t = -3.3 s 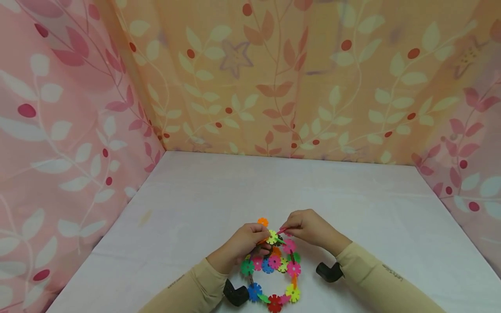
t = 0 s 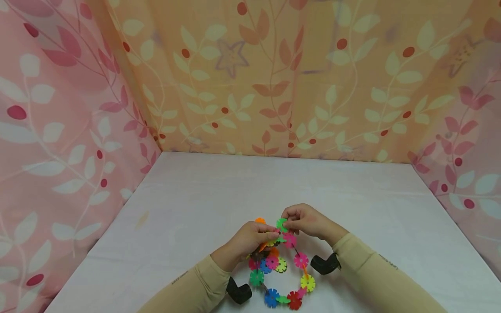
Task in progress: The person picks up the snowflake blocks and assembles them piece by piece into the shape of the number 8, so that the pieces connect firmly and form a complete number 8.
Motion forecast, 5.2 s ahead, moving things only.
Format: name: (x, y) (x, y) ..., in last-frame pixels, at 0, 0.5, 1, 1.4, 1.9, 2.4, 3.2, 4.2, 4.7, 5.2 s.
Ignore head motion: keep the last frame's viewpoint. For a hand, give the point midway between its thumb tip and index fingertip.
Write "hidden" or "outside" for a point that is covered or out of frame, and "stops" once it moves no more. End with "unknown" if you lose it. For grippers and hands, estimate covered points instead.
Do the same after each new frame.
multicolored snowflake block ring: (282, 272) (281, 272) (279, 271) (281, 271) (283, 275) (282, 279) (299, 261) (323, 253) (329, 255) (328, 256)
pink snowflake block: (276, 232) (274, 233) (272, 234) (275, 236) hidden hidden hidden (298, 233) (302, 236) (300, 237)
green snowflake block: (282, 225) (281, 225) (276, 226) (278, 226) (285, 231) (289, 235) (281, 221) (294, 225) (297, 228) (295, 230)
pink snowflake block: (287, 231) (287, 231) (289, 230) (284, 215) (288, 218) (291, 222) (274, 212) stops
pink snowflake block: (254, 263) (254, 263) (254, 263) (254, 263) (254, 263) (254, 263) (254, 263) (254, 263) (253, 253) (252, 245)
blue snowflake block: (265, 267) (265, 267) (265, 267) (265, 267) (265, 267) (265, 267) (265, 267) (265, 267) (264, 254) (263, 241)
pink snowflake block: (272, 262) (272, 262) (272, 262) (272, 262) (272, 262) (272, 262) (272, 262) (272, 262) (271, 247) (270, 233)
yellow and brown snowflake block stack: (280, 265) (280, 265) (280, 265) (280, 265) (280, 265) (280, 265) (280, 265) (280, 265) (288, 254) (291, 250)
left hand: (279, 237) (279, 237) (274, 232) (277, 232) (280, 236) (285, 240) (280, 223) (277, 235) (282, 257) (265, 236)
right hand: (282, 228) (285, 223) (289, 232) (285, 217) (287, 219) (288, 225) (283, 223) (295, 236) (299, 239) (294, 237)

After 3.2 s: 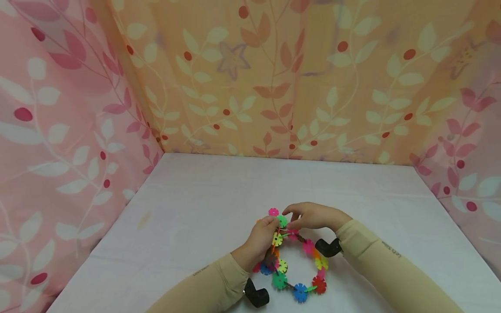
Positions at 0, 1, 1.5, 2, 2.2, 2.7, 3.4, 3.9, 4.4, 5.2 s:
multicolored snowflake block ring: (299, 263) (323, 254) (329, 257) (328, 258) (328, 258) (327, 258) stops
green snowflake block: (282, 222) (294, 227) (297, 229) (295, 231) (294, 232) (293, 231) (293, 233) (292, 235) (293, 233) (292, 231)
pink snowflake block: (255, 265) (255, 265) (253, 255) (252, 245) (252, 246) (253, 246) (258, 241) (282, 229) stops
blue snowflake block: (266, 269) (266, 269) (265, 255) (264, 242) stops
pink snowflake block: (273, 263) (273, 263) (271, 249) (270, 235) stops
yellow and brown snowflake block stack: (281, 266) (281, 266) (288, 255) (291, 251) stops
left hand: (280, 224) (278, 236) (283, 258) (265, 237) (254, 237) (251, 249) (260, 241) (278, 231) stops
right hand: (284, 224) (295, 238) (299, 241) (294, 238) (294, 240) (293, 239) (290, 238) (290, 243) (289, 240) (286, 234)

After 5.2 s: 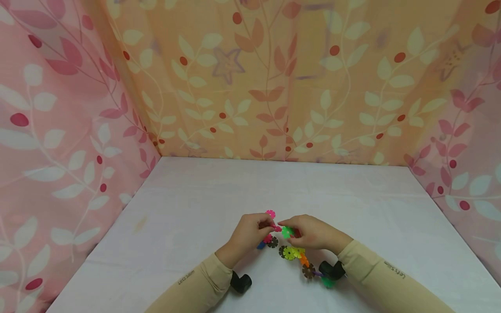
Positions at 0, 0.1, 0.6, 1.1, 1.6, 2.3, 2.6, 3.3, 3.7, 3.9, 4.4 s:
yellow snowflake block: (238, 254) (238, 254) (238, 254) (238, 254) (238, 254) (238, 254) (237, 253) (242, 250) (263, 228) (268, 226) (271, 226)
left hand: (274, 232) (275, 232) (277, 232) (278, 231) (276, 232) (247, 243) (234, 256) (242, 248) (262, 229) (266, 227) (268, 227)

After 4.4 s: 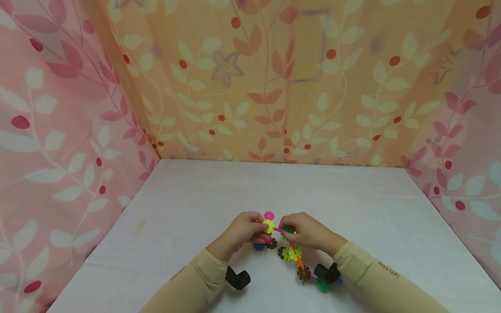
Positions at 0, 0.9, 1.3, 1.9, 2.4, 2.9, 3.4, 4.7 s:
right hand: (280, 237) (281, 235) (280, 235) (280, 235) (280, 234) (280, 232) (280, 230) (271, 227)

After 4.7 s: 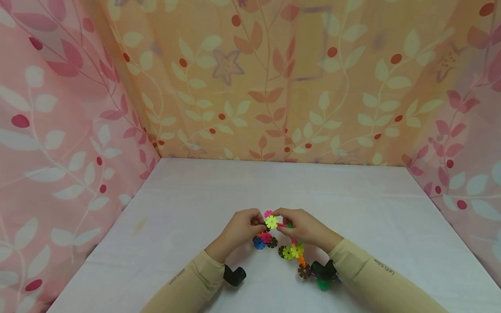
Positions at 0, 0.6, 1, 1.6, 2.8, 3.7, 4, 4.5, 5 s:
multicolored snowflake block ring: (315, 258) (315, 258) (315, 258) (315, 259) (311, 259) (309, 259) (308, 259) stops
pink snowflake block: (281, 225) (280, 224) (281, 225) (283, 224) (278, 221) (274, 221) (272, 221) stops
yellow snowflake block: (272, 222) (272, 221) (272, 221) (273, 223) (272, 218) (267, 218) (265, 217) stops
left hand: (263, 229) (258, 227) (262, 229) (265, 229) (270, 220) (264, 221) (263, 221) stops

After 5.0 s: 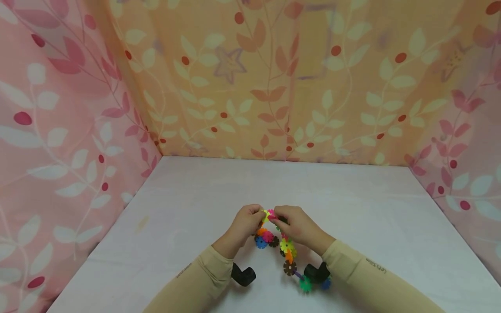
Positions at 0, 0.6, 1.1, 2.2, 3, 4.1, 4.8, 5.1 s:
multicolored snowflake block ring: (306, 257) (306, 251) (306, 251) (309, 249) (309, 245) (310, 248) (308, 251) (305, 249)
left hand: (262, 219) (261, 213) (266, 209) (265, 212) (267, 211) (265, 215) stops

